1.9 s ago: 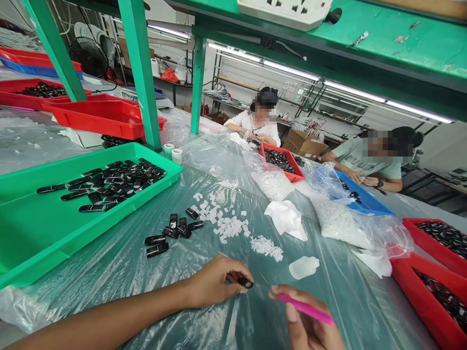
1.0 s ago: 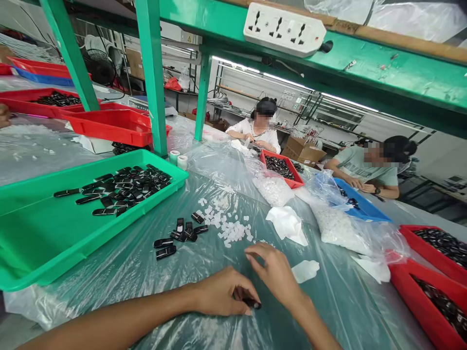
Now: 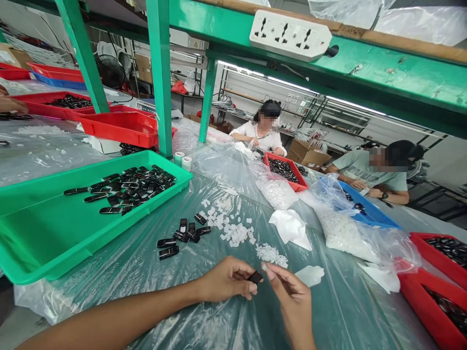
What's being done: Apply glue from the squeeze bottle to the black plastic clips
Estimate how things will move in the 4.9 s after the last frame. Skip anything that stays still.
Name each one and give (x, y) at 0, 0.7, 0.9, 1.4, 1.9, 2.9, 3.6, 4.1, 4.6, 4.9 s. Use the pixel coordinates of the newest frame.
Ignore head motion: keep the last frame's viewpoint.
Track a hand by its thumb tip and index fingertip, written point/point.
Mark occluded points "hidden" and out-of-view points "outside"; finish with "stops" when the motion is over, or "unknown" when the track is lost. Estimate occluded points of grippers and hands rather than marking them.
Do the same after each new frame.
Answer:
black plastic clip: (252, 278) (247, 272) (250, 270) (246, 259) (249, 264) (249, 276) (248, 278) hidden hidden hidden
small clear plastic plug: hidden hidden hidden hidden (264, 255) (261, 277) hidden hidden hidden hidden
left hand: (261, 290)/(264, 290) (260, 276)/(256, 290) (259, 274)/(256, 291) (255, 264)/(257, 270) (257, 270)/(254, 281) (259, 280)/(263, 290) (263, 283)/(264, 295) unknown
right hand: (268, 274)/(265, 266) (262, 277)/(258, 262) (262, 276)/(256, 261) (272, 265)/(267, 256) (266, 259)/(261, 257) (264, 275)/(262, 273) (265, 279)/(262, 272) (271, 264)/(262, 269) (267, 267)/(260, 273) (267, 267)/(261, 273)

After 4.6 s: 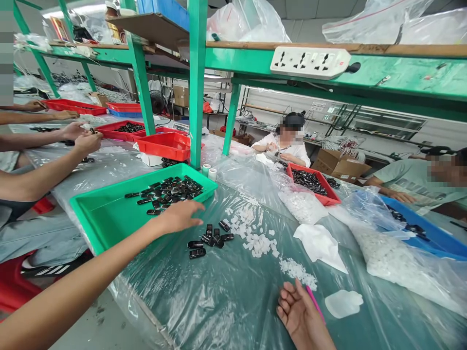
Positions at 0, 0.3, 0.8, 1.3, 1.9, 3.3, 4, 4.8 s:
black plastic clip: (196, 244) (196, 241) (225, 232) (258, 245) (268, 256) (265, 277) (264, 280) (265, 281)
translucent glue squeeze bottle: (343, 303) (343, 303) (343, 303) (343, 303) (340, 298) (303, 284) (303, 293) (303, 295)
left hand: (201, 220)/(205, 207) (193, 245)/(197, 242) (227, 242)/(228, 234) (258, 240)/(258, 241) (272, 259)/(273, 254) (272, 282)/(279, 280) (272, 289)/(277, 283) (273, 290)/(276, 284)
right hand: (292, 279)/(285, 285) (292, 280)/(285, 285) (298, 282)/(290, 285) (393, 297)/(390, 289) (342, 307)/(331, 290) (314, 280)/(301, 282) (303, 290)/(301, 284) (302, 290)/(303, 285)

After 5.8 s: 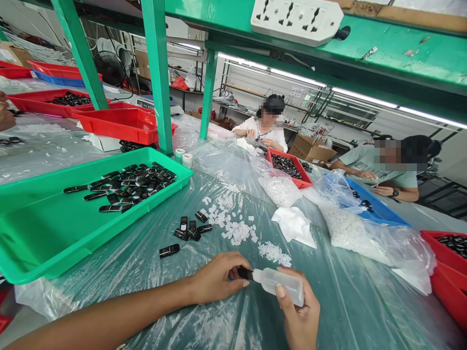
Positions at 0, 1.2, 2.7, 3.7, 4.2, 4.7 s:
left hand: (250, 286)/(253, 277) (252, 282)/(258, 273) (253, 285)/(255, 275) (251, 283)/(259, 275) (253, 279)/(263, 276) (253, 278)/(265, 278)
right hand: (279, 281)/(280, 274) (281, 279)/(282, 273) (278, 283)/(280, 275) (280, 280)/(280, 275) (288, 277)/(283, 272) (279, 283)/(280, 276)

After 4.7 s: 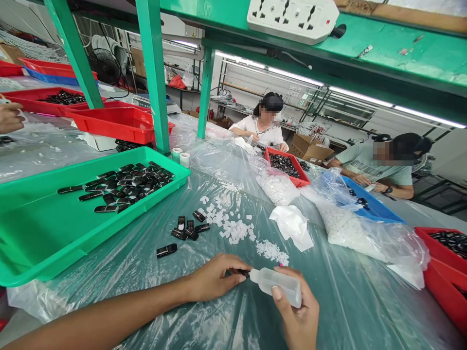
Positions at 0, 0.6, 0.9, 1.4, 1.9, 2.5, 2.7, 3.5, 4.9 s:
pink-handled pick tool: hidden hidden hidden hidden hidden (288, 281) (288, 281) (291, 284) (286, 298)
translucent glue squeeze bottle: (277, 285) (281, 281) (289, 273) (282, 278) (278, 283) (293, 261) (300, 259) (314, 271) (314, 271)
left hand: (250, 277)/(262, 276) (250, 277)/(260, 275) (250, 276)/(260, 275) (250, 275)/(259, 270) (250, 275)/(262, 271) (247, 276)/(257, 271) (247, 277)/(257, 272) (249, 285)/(256, 277) (251, 291)/(260, 284)
right hand: (276, 281)/(277, 274) (283, 276)/(281, 269) (300, 267)/(285, 261) (287, 272)/(280, 265) (277, 278)/(279, 270) (295, 266)/(288, 254) (294, 262)/(298, 250) (294, 290)/(299, 305) (275, 301)/(275, 294)

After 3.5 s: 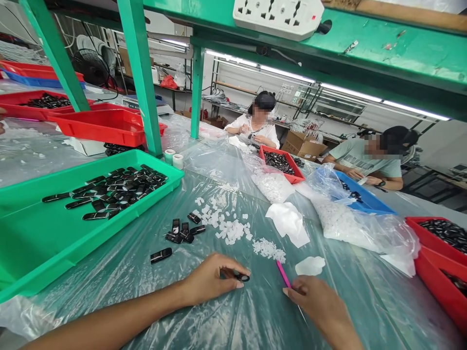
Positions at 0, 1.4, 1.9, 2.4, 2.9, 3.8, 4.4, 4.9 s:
pink-handled pick tool: (287, 283) (279, 300) (273, 325) (283, 300) (287, 288) hidden hidden (288, 286)
small white plastic piece: hidden hidden hidden hidden hidden (247, 234) (255, 247) (249, 268)
left hand: (246, 287)/(253, 278) (248, 292)/(257, 285) (246, 291)/(252, 282) (247, 292)/(254, 286) (248, 293)/(254, 285) (245, 294)/(253, 287) (247, 285)/(251, 283) (248, 281)/(252, 288)
right hand: (291, 288)/(297, 303) (272, 301)/(271, 295) (270, 313)/(262, 309) unknown

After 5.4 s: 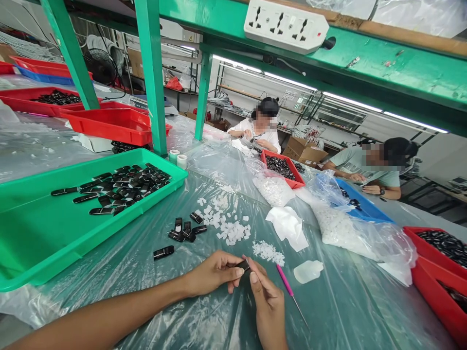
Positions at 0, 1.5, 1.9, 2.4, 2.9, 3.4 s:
black plastic clip: (242, 267) (240, 268) (241, 274) (241, 277) (238, 276) (220, 228)
small clear plastic plug: hidden (266, 254) (252, 276) (253, 281) hidden hidden
left hand: (247, 272)/(247, 287) (248, 275)/(247, 286) (249, 282)/(252, 290) (249, 284)/(254, 295) (249, 280)/(253, 292) (230, 232)/(233, 231)
right hand: (253, 275)/(247, 259) (271, 254)/(267, 257) (259, 273)/(257, 280) (257, 277)/(254, 280) (254, 275)/(249, 272) (274, 261)/(264, 261)

